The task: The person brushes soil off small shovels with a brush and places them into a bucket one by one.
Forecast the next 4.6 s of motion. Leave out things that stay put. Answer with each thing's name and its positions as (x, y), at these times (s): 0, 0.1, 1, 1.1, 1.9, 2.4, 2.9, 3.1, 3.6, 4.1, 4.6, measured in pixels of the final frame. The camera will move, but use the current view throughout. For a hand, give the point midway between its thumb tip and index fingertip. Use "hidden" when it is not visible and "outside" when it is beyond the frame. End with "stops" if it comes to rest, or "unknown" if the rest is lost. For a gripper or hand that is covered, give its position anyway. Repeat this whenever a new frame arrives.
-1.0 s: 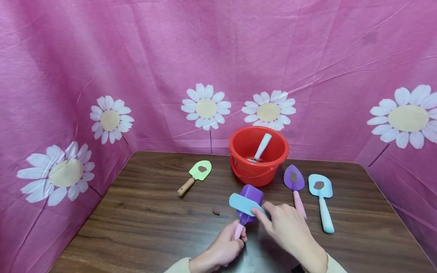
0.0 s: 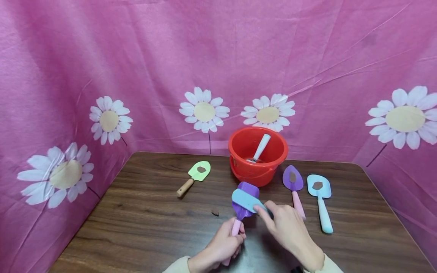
purple square shovel with pink handle: (240, 214) (240, 215) (240, 212) (238, 214) (240, 214) (240, 216) (244, 213) (243, 212) (240, 202) (236, 172) (250, 159)
light blue brush: (251, 202) (249, 206) (257, 200) (251, 206) (261, 195) (251, 209) (272, 201) (271, 203) (268, 204) (266, 205) (264, 205)
left hand: (249, 240) (250, 239) (247, 242) (247, 241) (247, 243) (246, 243) (246, 246) (247, 243) (244, 227) (232, 190) (247, 166)
right hand: (268, 214) (266, 219) (270, 210) (266, 216) (274, 206) (266, 219) (283, 209) (283, 213) (281, 214) stops

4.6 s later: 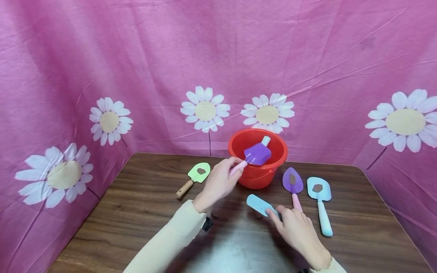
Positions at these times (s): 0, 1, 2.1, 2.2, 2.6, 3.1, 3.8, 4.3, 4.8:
green shovel with wooden handle: (195, 178) (195, 178) (195, 178) (195, 178) (195, 178) (195, 178) (192, 179) (204, 189) (227, 215)
left hand: (247, 167) (243, 151) (194, 176) (193, 179) (189, 191) (189, 192) (193, 195) (215, 212) (239, 243)

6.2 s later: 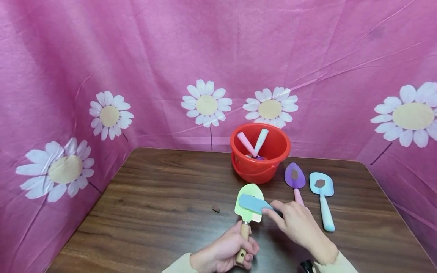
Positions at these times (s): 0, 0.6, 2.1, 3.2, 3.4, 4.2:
light blue brush: (259, 206) (257, 199) (257, 198) (253, 210) (255, 202) (250, 216)
green shovel with wooden handle: (247, 219) (244, 216) (242, 217) (239, 221) (238, 222) (239, 226)
left hand: (258, 245) (256, 243) (251, 243) (249, 247) (249, 248) (250, 252)
right hand: (273, 216) (271, 211) (272, 211) (268, 221) (271, 214) (265, 224)

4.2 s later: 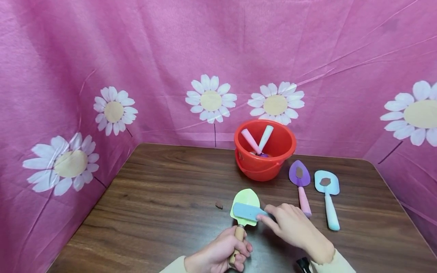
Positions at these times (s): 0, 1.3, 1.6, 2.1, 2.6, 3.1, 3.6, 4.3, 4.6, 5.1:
light blue brush: (253, 214) (255, 211) (258, 201) (254, 200) (249, 212) (261, 193) (247, 211) (258, 196) (261, 190) (246, 212)
left hand: (253, 250) (251, 254) (250, 256) (252, 245) (252, 236) (253, 241) (254, 234) (252, 235) (252, 236) (249, 231)
right hand: (269, 222) (268, 221) (270, 211) (267, 211) (263, 221) (274, 204) (263, 220) (272, 207) (274, 204) (260, 221)

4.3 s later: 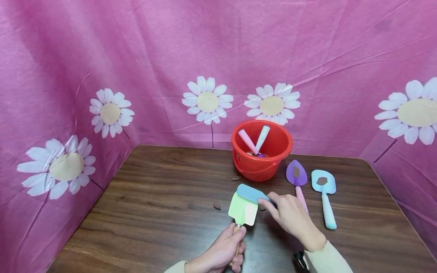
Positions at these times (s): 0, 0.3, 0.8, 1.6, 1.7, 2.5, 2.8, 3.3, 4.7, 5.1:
light blue brush: (256, 196) (259, 190) (244, 212) (254, 193) (245, 205) (257, 190) (256, 190) (244, 214) (268, 193) (272, 189)
green shovel with wooden handle: (240, 222) (240, 223) (237, 219) (239, 220) (238, 219) (239, 221) (238, 221) (235, 223) (235, 214) (235, 212)
left hand: (250, 235) (251, 236) (247, 231) (249, 233) (249, 233) (248, 243) (248, 241) (247, 238) (247, 227) (242, 224)
right hand: (270, 207) (271, 204) (258, 221) (267, 205) (261, 214) (271, 202) (269, 203) (259, 224) (281, 202) (287, 201)

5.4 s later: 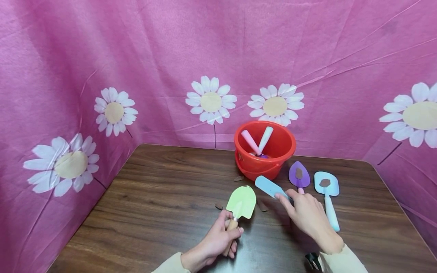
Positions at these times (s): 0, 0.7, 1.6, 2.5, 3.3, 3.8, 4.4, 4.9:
light blue brush: (273, 190) (248, 207) (263, 196) (254, 201) (268, 190) (249, 212) (261, 191) (248, 213)
green shovel with wooden handle: (237, 216) (240, 217) (244, 226) (240, 224) (236, 216) (232, 215) (237, 221) (237, 220)
left hand: (244, 227) (251, 232) (254, 245) (252, 242) (249, 235) (245, 232) (244, 239) (246, 237)
right hand: (288, 202) (262, 218) (275, 205) (269, 212) (280, 203) (263, 227) (272, 202) (264, 225)

